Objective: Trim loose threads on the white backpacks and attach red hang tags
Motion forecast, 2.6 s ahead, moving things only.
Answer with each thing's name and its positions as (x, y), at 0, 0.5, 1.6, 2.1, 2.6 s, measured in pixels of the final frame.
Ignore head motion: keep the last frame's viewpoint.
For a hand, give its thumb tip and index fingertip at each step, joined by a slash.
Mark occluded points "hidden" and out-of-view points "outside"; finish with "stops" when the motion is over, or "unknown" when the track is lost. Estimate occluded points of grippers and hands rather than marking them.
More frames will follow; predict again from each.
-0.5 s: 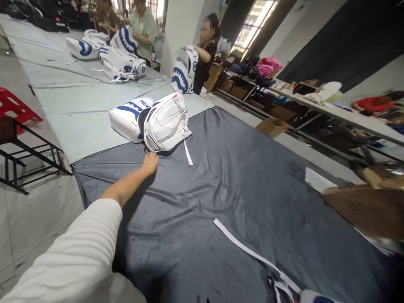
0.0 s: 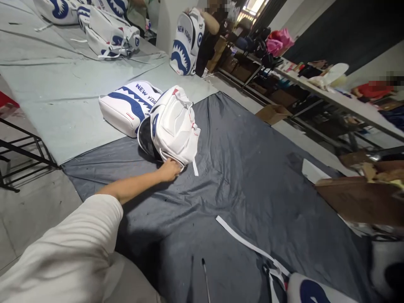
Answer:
white backpack with padded back and straps: (172, 128) (190, 250) (183, 258) (178, 245) (181, 238)
orange air blow gun: hidden hidden outside outside (237, 289)
left hand: (177, 175)/(177, 170) outside/(126, 297) (127, 274)/(128, 277) (103, 292)/(99, 264) (141, 218)/(151, 221)

